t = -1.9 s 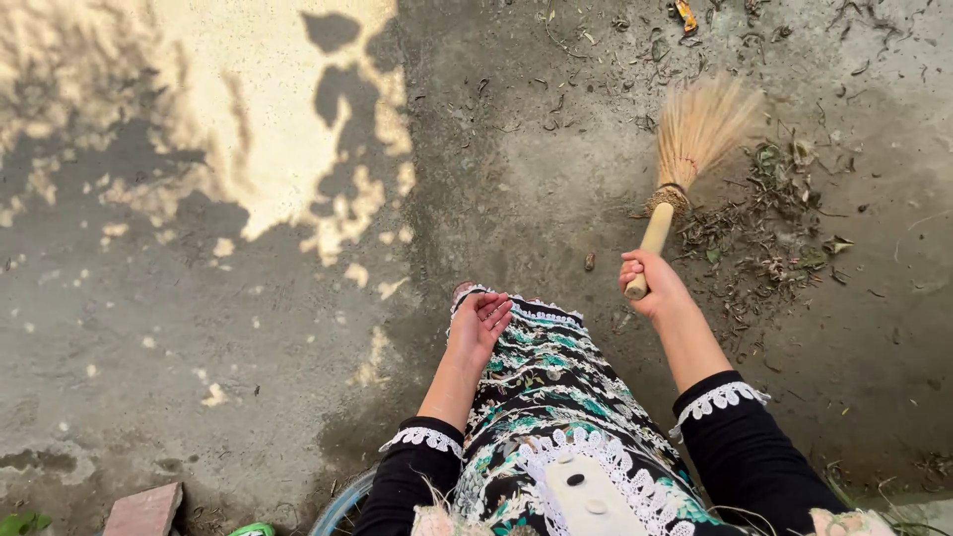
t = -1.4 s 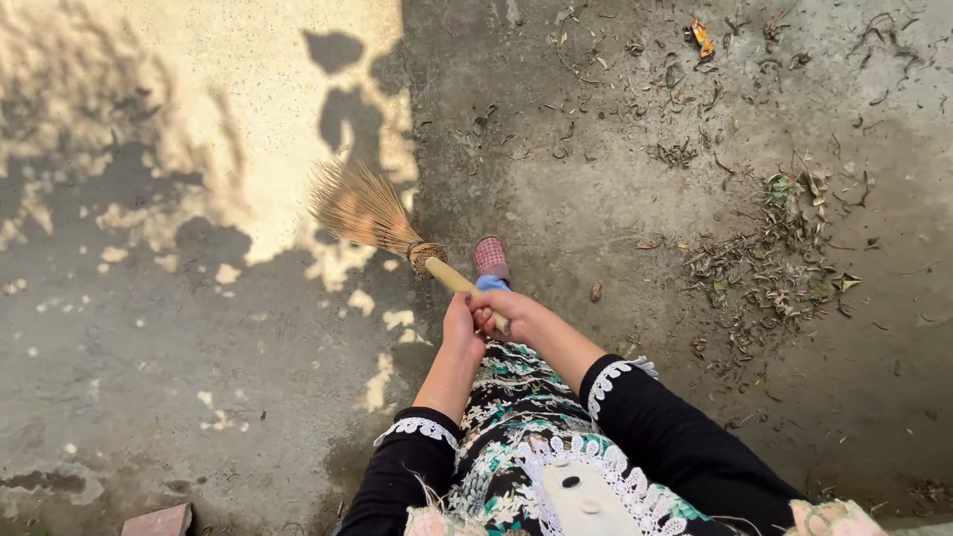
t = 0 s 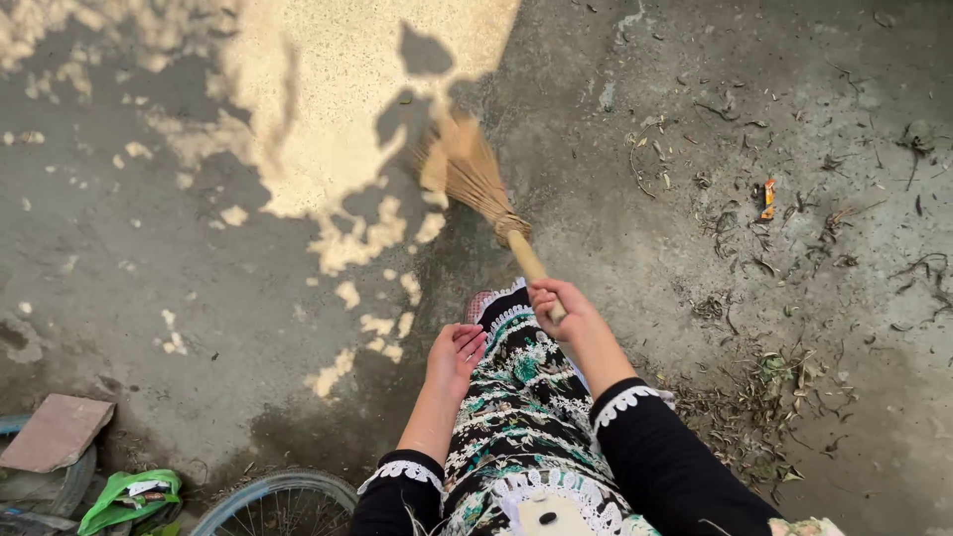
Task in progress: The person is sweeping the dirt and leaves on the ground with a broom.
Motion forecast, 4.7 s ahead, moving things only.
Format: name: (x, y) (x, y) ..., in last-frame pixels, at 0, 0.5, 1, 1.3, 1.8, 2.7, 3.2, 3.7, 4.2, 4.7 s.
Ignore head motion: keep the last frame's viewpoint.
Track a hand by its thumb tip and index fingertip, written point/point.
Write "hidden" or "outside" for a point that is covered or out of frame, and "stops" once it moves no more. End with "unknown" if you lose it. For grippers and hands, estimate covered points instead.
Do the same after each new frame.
straw hand broom: (503, 217) (686, 188) outside outside (645, 52) (375, 75) (647, 101) (592, 57) (808, 208) (829, 20)
pale blue-white face mask: hidden outside outside outside (714, 54) (718, 166) (718, 166) (718, 166) (792, 160) (815, 265)
left hand: (457, 325)/(468, 328) (500, 265)/(512, 268) (402, 174)/(414, 174) (371, 147)/(383, 145) (392, 95)/(404, 98) (408, 138)/(421, 137) (451, 145)/(462, 143) (538, 117)/(551, 120) (673, 121)/(680, 131) (710, 83)/(712, 103)
right hand: (533, 281)/(538, 287) (644, 224)/(662, 234) (403, 78)/(414, 68) outside (638, 86)/(646, 93) (431, 121)/(436, 120) (675, 148)/(681, 155) (617, 143)/(623, 150) (840, 265)/(838, 276) (788, 123)/(792, 129)

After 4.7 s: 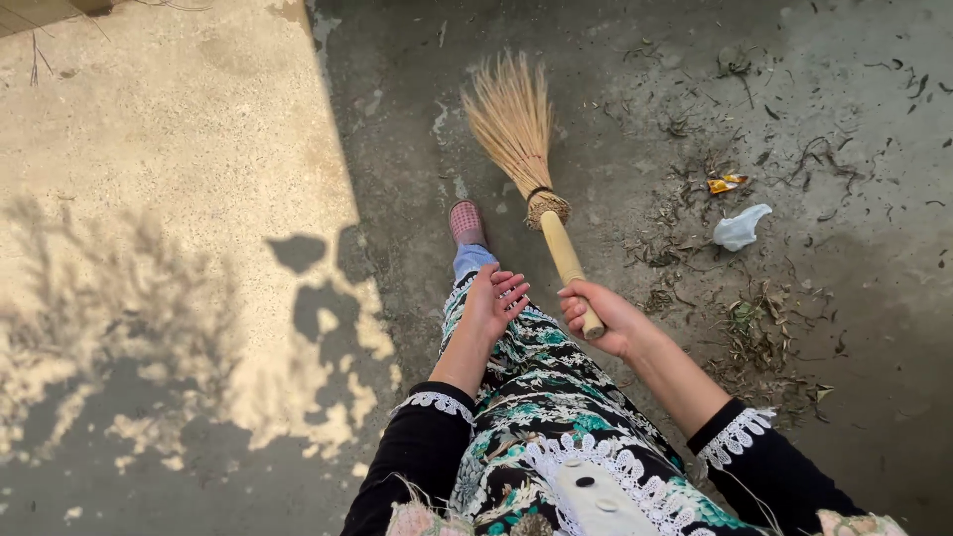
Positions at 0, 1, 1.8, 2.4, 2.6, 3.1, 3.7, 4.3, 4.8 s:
straw hand broom: (542, 198) (606, 19) (824, 2) outside outside outside outside outside outside
left hand: (495, 266)/(509, 274) (462, 78)/(475, 84) outside outside outside outside outside outside outside
right hand: (562, 292)/(570, 292) (570, 114)/(580, 118) (808, 54)/(815, 63) outside outside outside outside outside outside

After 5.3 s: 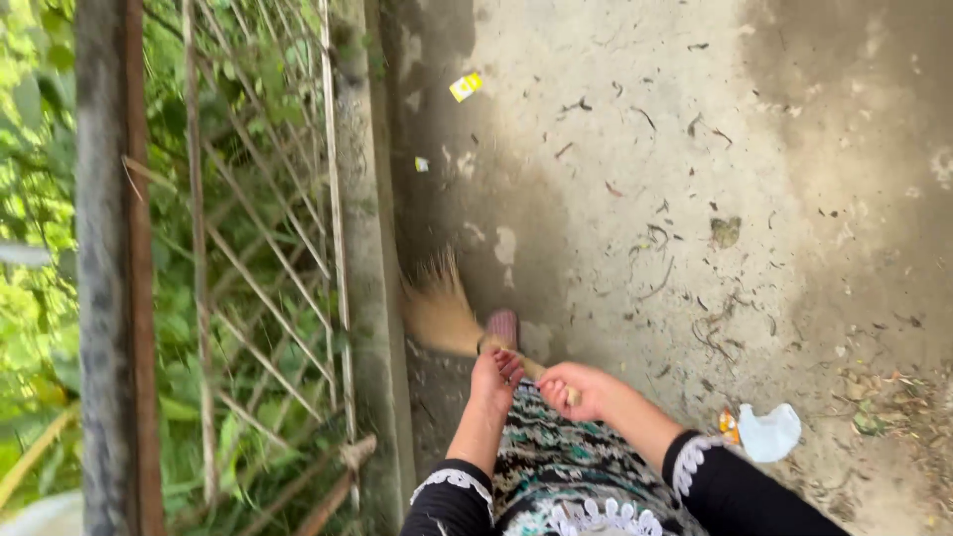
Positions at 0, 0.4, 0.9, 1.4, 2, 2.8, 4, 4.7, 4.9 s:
straw hand broom: (482, 345) (558, 148) (430, 231) (549, 160) (698, 498) (586, 327) (654, 390) outside outside
tiny yellow-white scrap: (421, 164) (421, 164) (398, 135) hidden hidden outside stops
left hand: (494, 346)/(504, 351) (424, 297)/(434, 300) (447, 295)/(455, 299) (435, 310)/(445, 314) (570, 475)/(568, 488) (529, 312)/(518, 323) (628, 374)/(623, 381) (704, 461)/(697, 469) (689, 436)/(683, 442)
right hand: (539, 379)/(551, 379) (568, 221)/(570, 224) (461, 279)/(467, 281) (528, 273)/(538, 274) outside (533, 359)/(533, 372) (582, 428)/(578, 430) outside outside/(638, 534)

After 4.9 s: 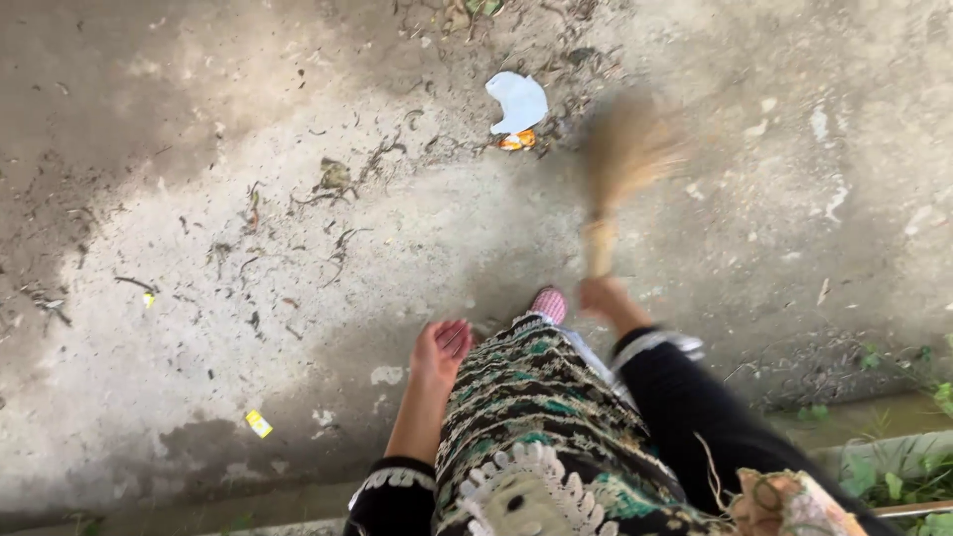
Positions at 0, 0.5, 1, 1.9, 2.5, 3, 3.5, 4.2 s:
straw hand broom: (602, 226) (506, 200) (716, 62) outside outside outside outside outside
pale blue-white face mask: (517, 101) (354, 77) (229, 173) stops
orange snack wrapper: (517, 141) (171, 184) (181, 134) stops
pile of dry leaves and twigs: (476, 12) (476, 12) (476, 12) (476, 12) (476, 12) outside outside outside
left hand: (441, 319)/(449, 322) (484, 255)/(494, 259) (454, 166)/(464, 170) (476, 43)/(484, 49) outside outside outside outside
right hand: (595, 287)/(592, 290) (585, 285)/(591, 253) (657, 137)/(661, 142) (634, 49)/(647, 47) (555, 62)/(557, 65) outside outside outside

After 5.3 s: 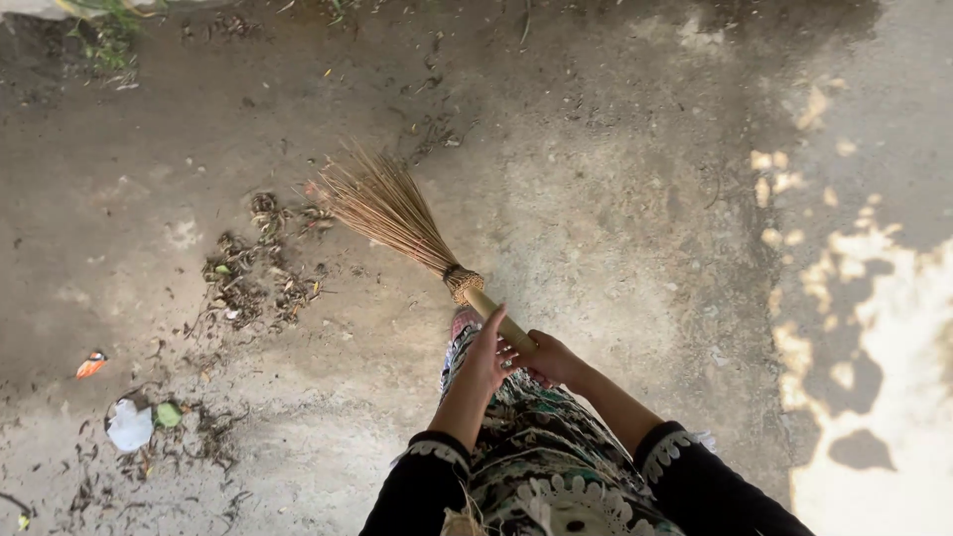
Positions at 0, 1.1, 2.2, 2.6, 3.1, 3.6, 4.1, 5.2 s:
straw hand broom: (457, 277) (789, 85) outside outside outside outside outside outside
left hand: (501, 312)/(502, 335) (651, 66)/(671, 78) (591, 16)/(602, 21) (572, 49)/(582, 52) outside (457, 12)/(466, 8) (461, 57)/(465, 50) (504, 38)/(508, 33)
right hand: (516, 363)/(520, 354) (758, 152)/(766, 155) (714, 37)/(731, 38) (638, 21)/(634, 30) outside outside outside outside

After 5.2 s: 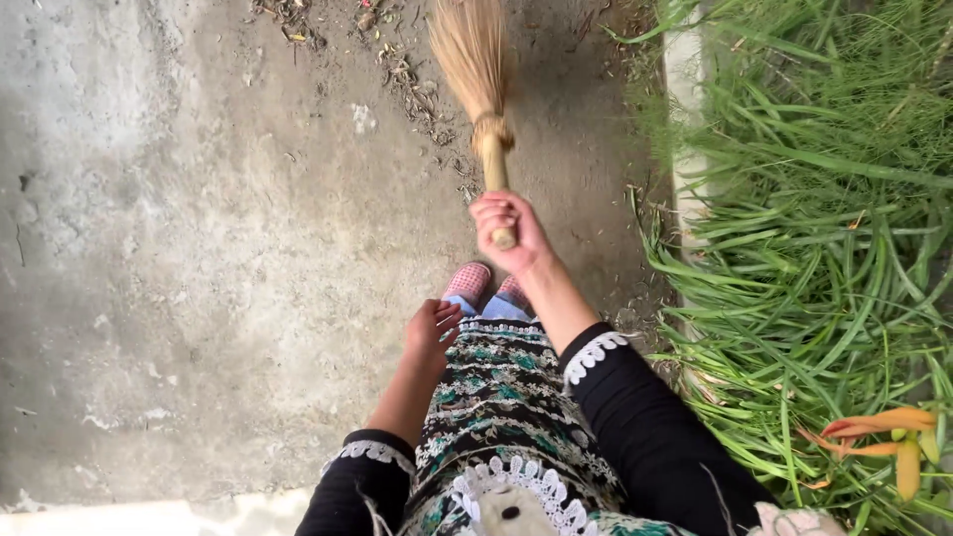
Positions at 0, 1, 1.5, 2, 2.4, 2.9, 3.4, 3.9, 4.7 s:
straw hand broom: (490, 128) (461, 115) (512, 244) (334, 66) (500, 102) outside outside outside outside
pile of dry leaves and twigs: (328, 21) (328, 21) (328, 21) outside outside stops
left hand: (436, 302)/(449, 304) (446, 291)/(464, 291) (523, 287)/(513, 303) (381, 141)/(383, 152) (523, 188)/(522, 197) (548, 57)/(549, 71) (581, 39)/(577, 42) outside/(584, 1) outside
right hand: (492, 200)/(498, 204) (485, 173)/(494, 182) (485, 299)/(493, 305) (353, 142)/(361, 153) (487, 198)/(490, 206) (541, 65)/(539, 77) (560, 59)/(557, 63) (567, 6)/(570, 11) outside

